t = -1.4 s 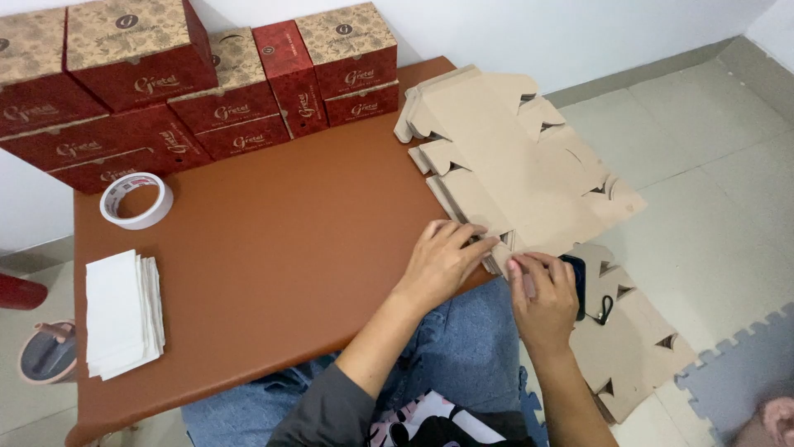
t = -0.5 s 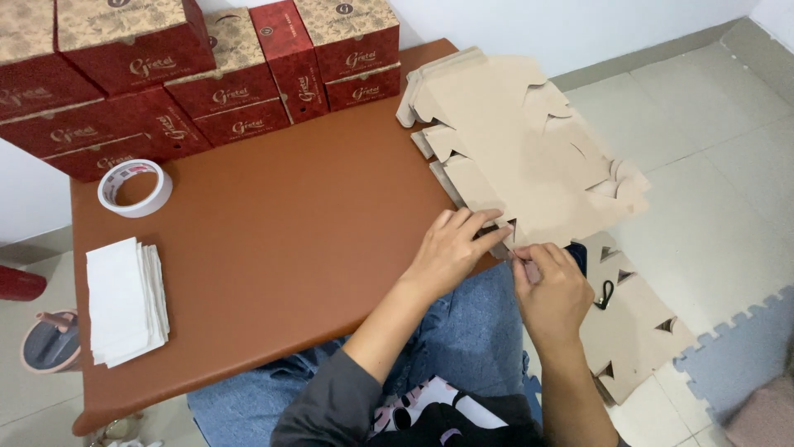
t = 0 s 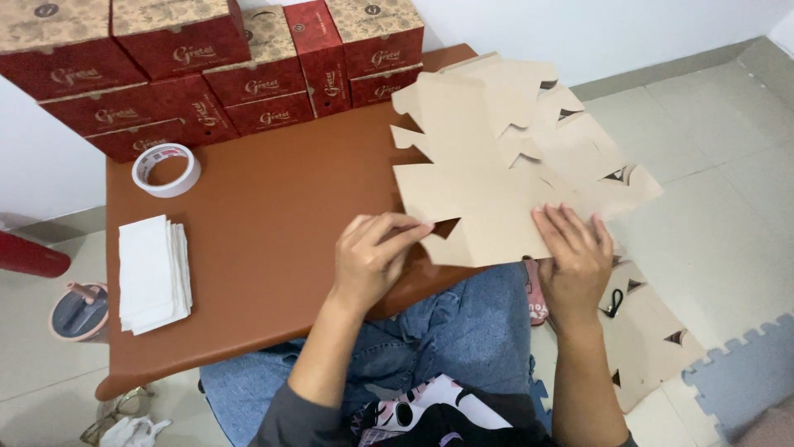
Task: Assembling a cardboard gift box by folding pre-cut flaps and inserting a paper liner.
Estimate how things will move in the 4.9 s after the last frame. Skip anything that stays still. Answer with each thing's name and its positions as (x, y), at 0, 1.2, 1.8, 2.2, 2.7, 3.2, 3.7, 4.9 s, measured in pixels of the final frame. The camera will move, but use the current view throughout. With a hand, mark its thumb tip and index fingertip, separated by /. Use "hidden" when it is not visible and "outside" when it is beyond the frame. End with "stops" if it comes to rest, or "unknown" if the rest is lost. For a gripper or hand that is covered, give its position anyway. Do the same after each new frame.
red and tan cardboard gift box blank: (478, 168) (323, 226) (327, 231) (330, 251) (320, 241) (319, 239) (330, 238) (317, 239)
left hand: (412, 234)/(425, 233) (282, 303)/(280, 282) (303, 352)/(290, 288) (253, 302)/(251, 306) (263, 271)/(255, 255) (261, 271)/(256, 255) (271, 262)/(234, 212) (269, 250)/(277, 230)
right hand: (554, 242)/(536, 212) (332, 322)/(350, 265) (404, 314)/(392, 260) (410, 255)/(428, 209) (360, 258)/(365, 223) (338, 266)/(335, 223) (385, 216)/(375, 176) (341, 255)/(350, 216)

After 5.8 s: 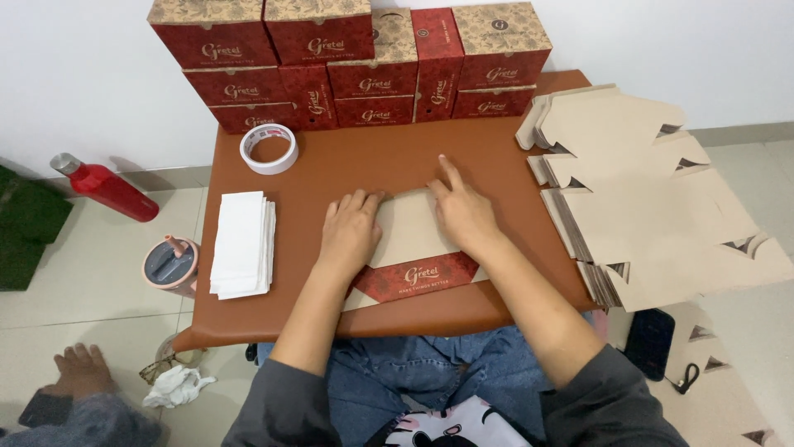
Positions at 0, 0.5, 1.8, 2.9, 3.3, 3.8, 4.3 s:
red and tan cardboard gift box blank: (413, 246) (428, 245) (427, 257) (414, 256) (410, 255) (417, 252) (418, 256)
left hand: (371, 225)/(382, 194) (375, 238)/(373, 203) (421, 269)/(404, 215) (387, 266)/(331, 230) (375, 262)/(331, 226) (426, 291)/(393, 236) (416, 235)/(390, 193)
right hand: (442, 205)/(430, 186) (385, 240)/(378, 202) (466, 247)/(470, 196) (424, 280)/(438, 233) stops

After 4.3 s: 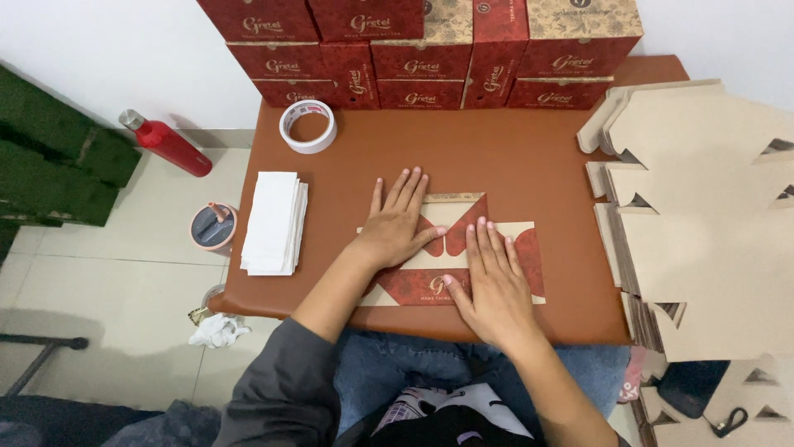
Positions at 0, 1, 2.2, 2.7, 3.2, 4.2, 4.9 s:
red and tan cardboard gift box blank: (444, 252) (434, 237) (443, 240) (441, 234) (473, 248) (477, 248) (431, 237)
left hand: (445, 230)/(423, 180) (387, 168)/(383, 155) (352, 318)/(348, 319) (358, 311)/(315, 276) (430, 313)/(432, 274) (434, 239)/(402, 195) (334, 275)/(302, 252)
right hand: (446, 280)/(469, 229) (404, 325)/(395, 285) (411, 267)/(391, 241) (375, 269)/(381, 217) (463, 247)/(452, 229) (449, 281)/(465, 235) (504, 361)/(506, 283)

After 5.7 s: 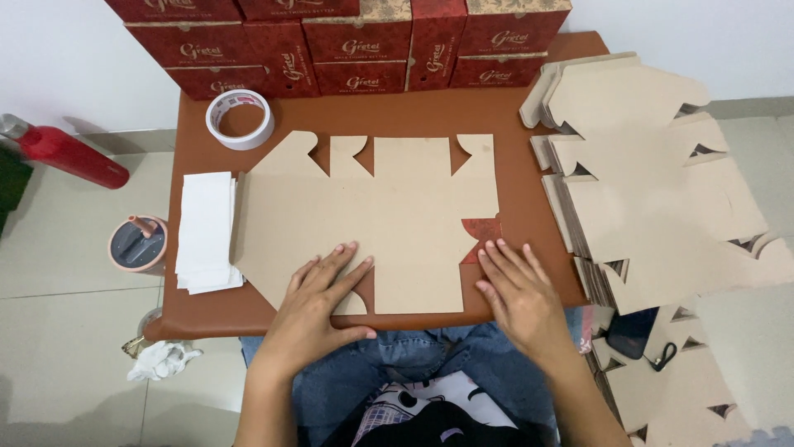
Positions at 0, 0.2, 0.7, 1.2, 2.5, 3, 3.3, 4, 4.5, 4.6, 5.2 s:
red and tan cardboard gift box blank: (378, 223) (375, 222) (375, 220) (375, 221) (388, 236) (385, 253) (375, 285) (485, 225) (398, 219) (401, 222) (409, 218)
left hand: (374, 343)/(372, 260) (378, 342)/(371, 262) (388, 312)/(372, 265) (390, 324)/(384, 255) (357, 284)/(353, 248) (298, 258)/(295, 227) (302, 286)/(287, 259) (383, 241)/(405, 209) (385, 307)/(384, 281) (394, 304)/(389, 280) (352, 280)/(360, 270)
right hand: (478, 284)/(481, 256) (468, 293)/(462, 256) (454, 256)/(466, 246) (416, 302)/(411, 258) (395, 335)/(385, 293) (374, 328)/(366, 322) (464, 354)/(416, 334) (583, 306)/(585, 272) (510, 217)/(524, 171) (456, 304)/(455, 236) (400, 300)/(406, 260)

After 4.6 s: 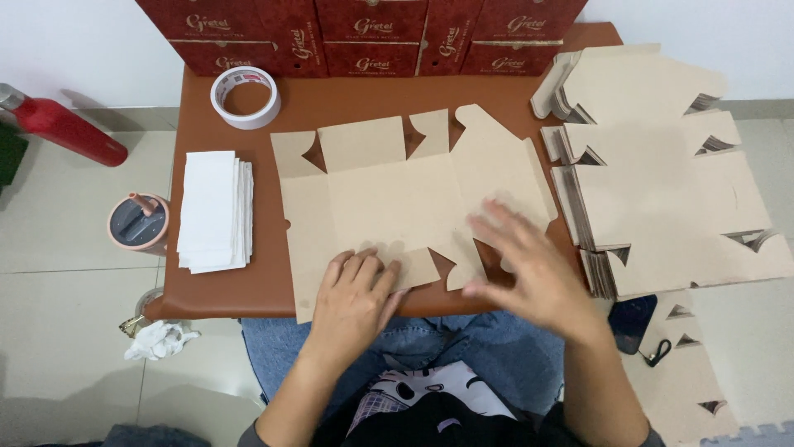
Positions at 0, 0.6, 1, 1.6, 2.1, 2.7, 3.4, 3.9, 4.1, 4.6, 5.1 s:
left hand: (401, 288)/(397, 263) (360, 263)/(369, 253) (360, 269)/(365, 251) (364, 269)/(367, 245) (365, 268)/(366, 246) (364, 272)/(367, 248) (330, 272)/(356, 253) (324, 285)/(316, 250) (325, 284)/(295, 228) (315, 273)/(310, 240) (436, 402)/(454, 347)
right hand: (466, 290)/(468, 221) (408, 284)/(415, 244) (404, 336)/(378, 268) (450, 226)/(460, 208) (448, 271)/(441, 244) (520, 216)/(521, 202) (527, 254)/(510, 228) (523, 255)/(521, 229) (444, 294)/(436, 275) (330, 328)/(321, 281) (450, 337)/(448, 280)

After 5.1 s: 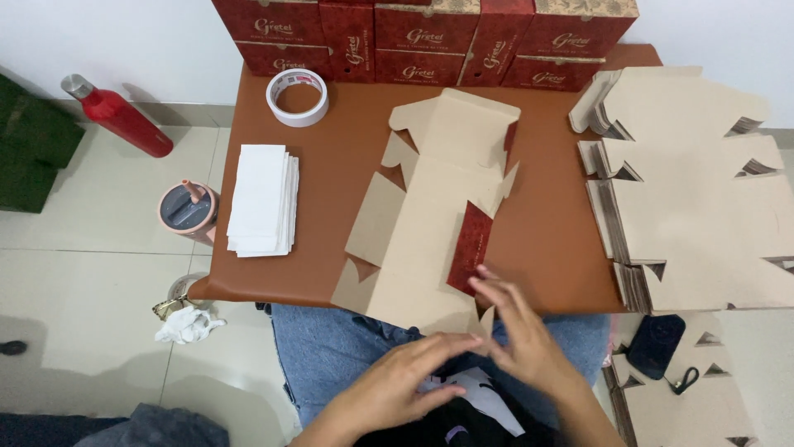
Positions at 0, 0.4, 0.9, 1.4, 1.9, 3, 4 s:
left hand: (460, 394)/(480, 341) (327, 294)/(351, 262) (462, 333)/(482, 320) (444, 261)/(433, 255) (433, 248)/(437, 246) (442, 344)/(428, 283) (388, 300)/(387, 296)
right hand: (474, 335)/(473, 280) (467, 355)/(507, 298) (573, 250)/(609, 224) (497, 329)/(484, 313) (474, 279)/(475, 273) (445, 299)/(426, 282) (433, 274)/(436, 276)

